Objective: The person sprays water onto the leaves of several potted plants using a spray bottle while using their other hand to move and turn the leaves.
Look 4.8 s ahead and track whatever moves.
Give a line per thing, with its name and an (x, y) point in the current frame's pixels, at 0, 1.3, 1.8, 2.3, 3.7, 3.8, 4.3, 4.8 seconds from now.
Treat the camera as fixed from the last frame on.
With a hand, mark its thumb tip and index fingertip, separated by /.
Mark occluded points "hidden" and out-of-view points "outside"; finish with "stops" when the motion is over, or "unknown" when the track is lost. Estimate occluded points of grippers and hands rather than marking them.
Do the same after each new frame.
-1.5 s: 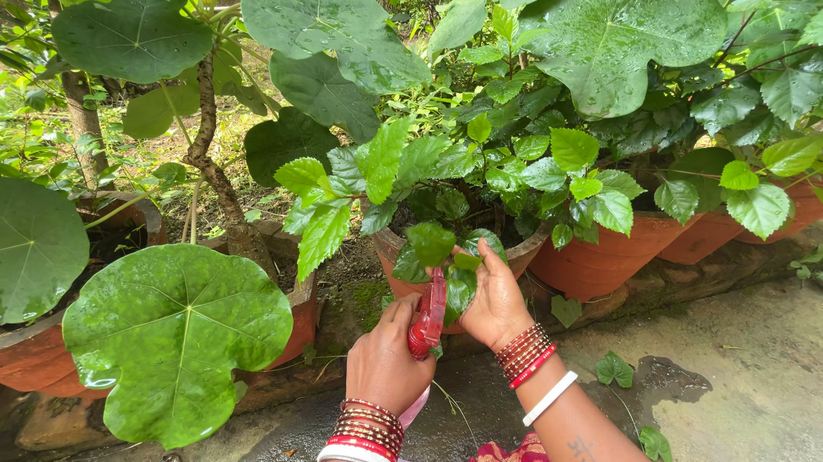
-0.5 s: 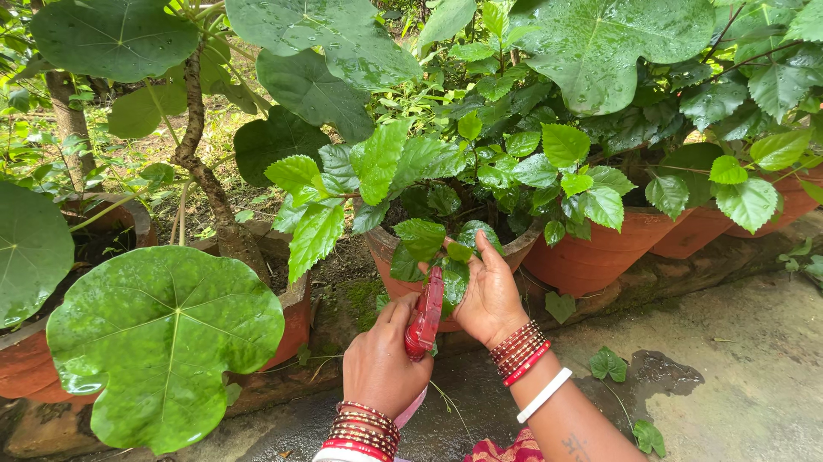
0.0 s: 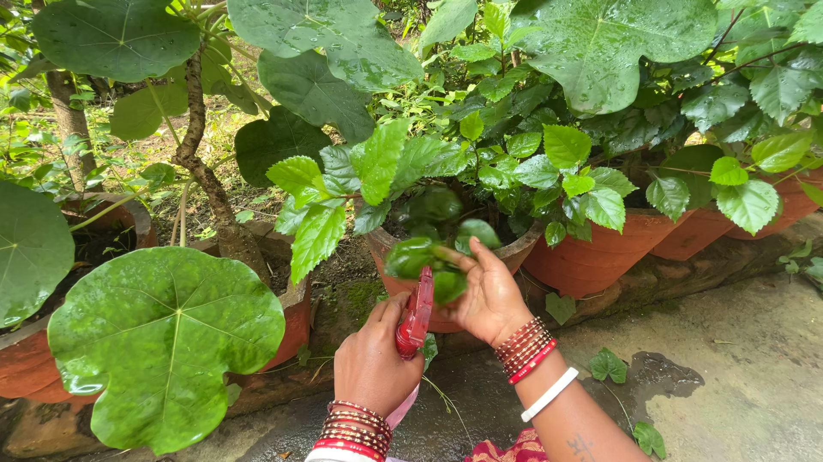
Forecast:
pink spray bottle with red trigger head: (408, 354) (418, 355) (416, 355) (408, 355) (394, 348) (377, 332) (338, 329) (326, 344)
sprig of small glossy hibiscus leaves: (435, 259) (422, 259) (421, 253) (412, 253) (426, 251) (421, 253) (442, 264) (442, 264)
left hand: (417, 343)/(410, 295) (424, 351)/(421, 308) (422, 350)/(413, 308) (415, 352)/(407, 301) (402, 337)/(386, 290) (393, 323)/(365, 276) (352, 289)/(304, 262) (342, 343)/(320, 317)
right hand: (475, 239)/(442, 248) (475, 259)/(463, 257) (473, 259)/(461, 258) (457, 245)/(430, 249) (438, 267)/(426, 264) (423, 265)/(405, 271) (353, 356)/(345, 310) (347, 351)/(342, 300)

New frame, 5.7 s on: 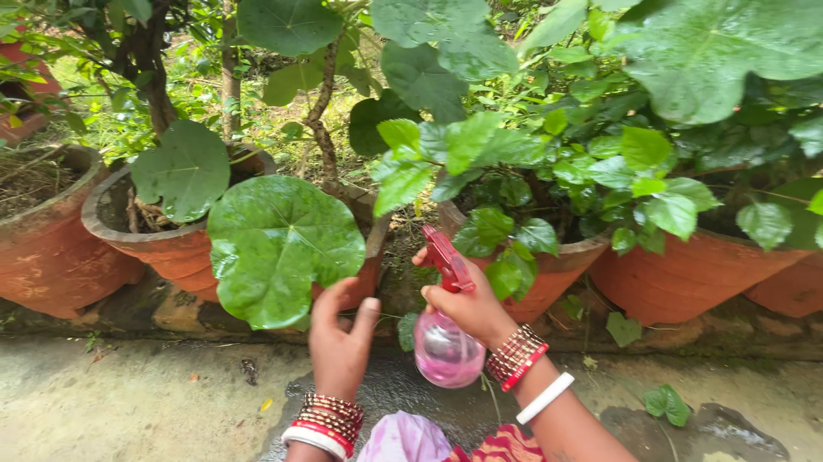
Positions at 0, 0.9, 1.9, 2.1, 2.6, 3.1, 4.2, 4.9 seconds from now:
pink spray bottle with red trigger head: (451, 321) (450, 326) (466, 348) (462, 351) (456, 346) (446, 353) (478, 332) (463, 341)
large lobed bright green leaf: (283, 244) (352, 247) (361, 245) (359, 248) (355, 250) (357, 255) stops
left hand: (373, 305)/(352, 281) (349, 290)/(342, 279) (365, 281)/(351, 284) (365, 283)/(363, 289) (365, 284)/(361, 292) (354, 282)/(354, 281) (346, 288)/(347, 302) (360, 288)/(361, 295)
right hand: (426, 291)/(420, 257) (422, 301)/(412, 249) (435, 327)/(422, 302) (431, 334)/(425, 319) (425, 334)/(416, 317) (416, 347)/(406, 328) (450, 308)/(454, 295) (435, 324)/(429, 304)

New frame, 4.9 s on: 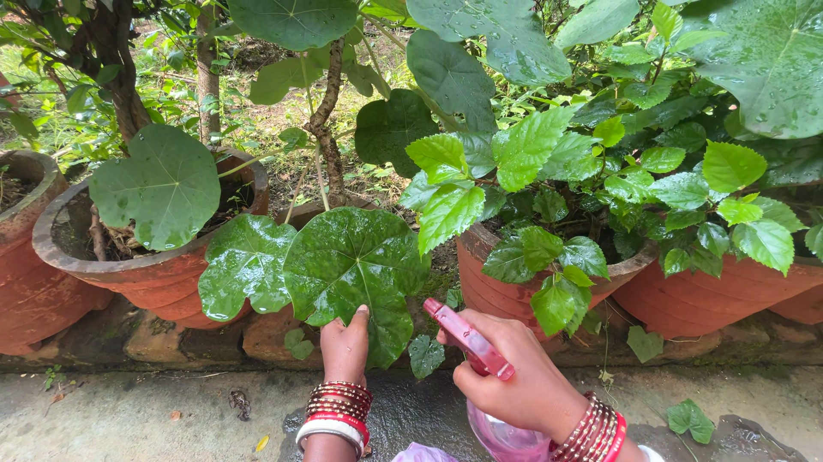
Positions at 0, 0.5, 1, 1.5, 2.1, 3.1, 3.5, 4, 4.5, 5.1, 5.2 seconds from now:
pink spray bottle with red trigger head: (495, 388) (496, 393) (493, 394) (491, 393) (483, 386) (453, 353) (441, 379) (461, 389) (471, 385) (483, 397) (484, 399)
sprig of small glossy hibiscus leaves: (549, 268) (549, 268) (549, 268) (549, 268) (549, 268) (549, 268) (549, 268) (549, 268) (556, 288) stops
large lobed bright green leaf: (355, 276) (360, 274) (357, 275) (355, 272) (351, 277) (312, 332) stops
left hand: (364, 307)/(365, 313) (374, 306)/(373, 305) (375, 304)/(367, 307) (372, 303)/(364, 294) (370, 306)/(359, 298) (489, 393)/(458, 339) (461, 360)/(397, 308) (486, 368)/(435, 310) (506, 358)/(454, 296) (502, 382)/(481, 315) (502, 382)/(484, 320)
right hand: (461, 366)/(452, 340) (459, 373)/(446, 347) (454, 373)/(442, 333) (453, 367)/(445, 335) (450, 357)/(446, 323) (413, 347)/(438, 295) (503, 320)/(525, 268) (558, 321)/(542, 317) (582, 313)/(569, 309) (575, 320)/(563, 314) (573, 320)/(558, 315)

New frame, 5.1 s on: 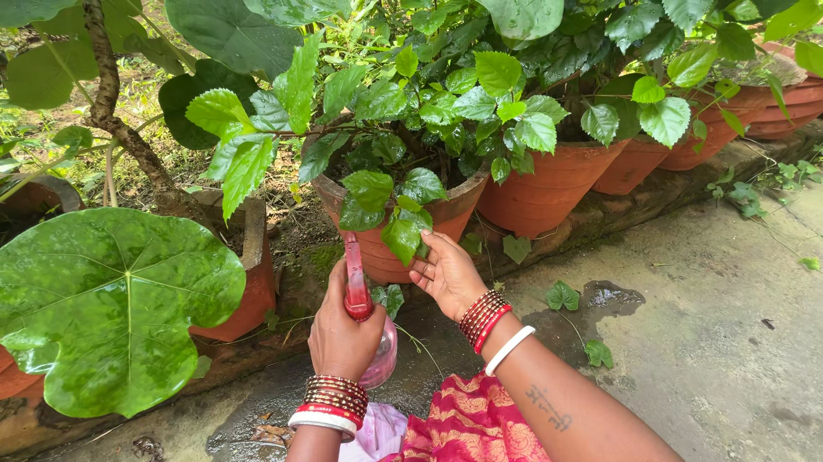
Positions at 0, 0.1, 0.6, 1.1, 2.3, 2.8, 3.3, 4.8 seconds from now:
pink spray bottle with red trigger head: (365, 325) (366, 326) (359, 329) (347, 315) (393, 308) (449, 297) (449, 300) (399, 310)
left hand: (378, 305)/(343, 256) (378, 306)/(347, 259) (369, 308)/(338, 270) (356, 288)/(300, 256) (402, 319)/(372, 280) (419, 298)/(381, 254) (418, 271)/(412, 251) (421, 303)/(381, 250)
right hand: (428, 234)/(420, 234) (426, 235)/(416, 236) (428, 241)/(415, 247) (380, 285)/(358, 312) (358, 308)/(369, 234) (430, 269)/(436, 228) (428, 269)/(429, 238) (364, 298)/(379, 242)

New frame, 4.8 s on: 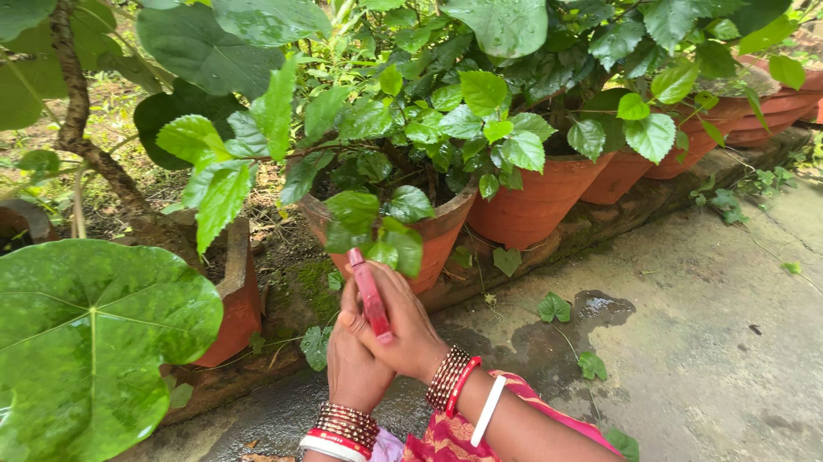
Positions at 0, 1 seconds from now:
pink spray bottle with red trigger head: (379, 331) (319, 321)
left hand: (401, 323)/(360, 271) (337, 303)/(265, 268)
right hand: (342, 322)/(355, 263) (363, 291)/(334, 312)

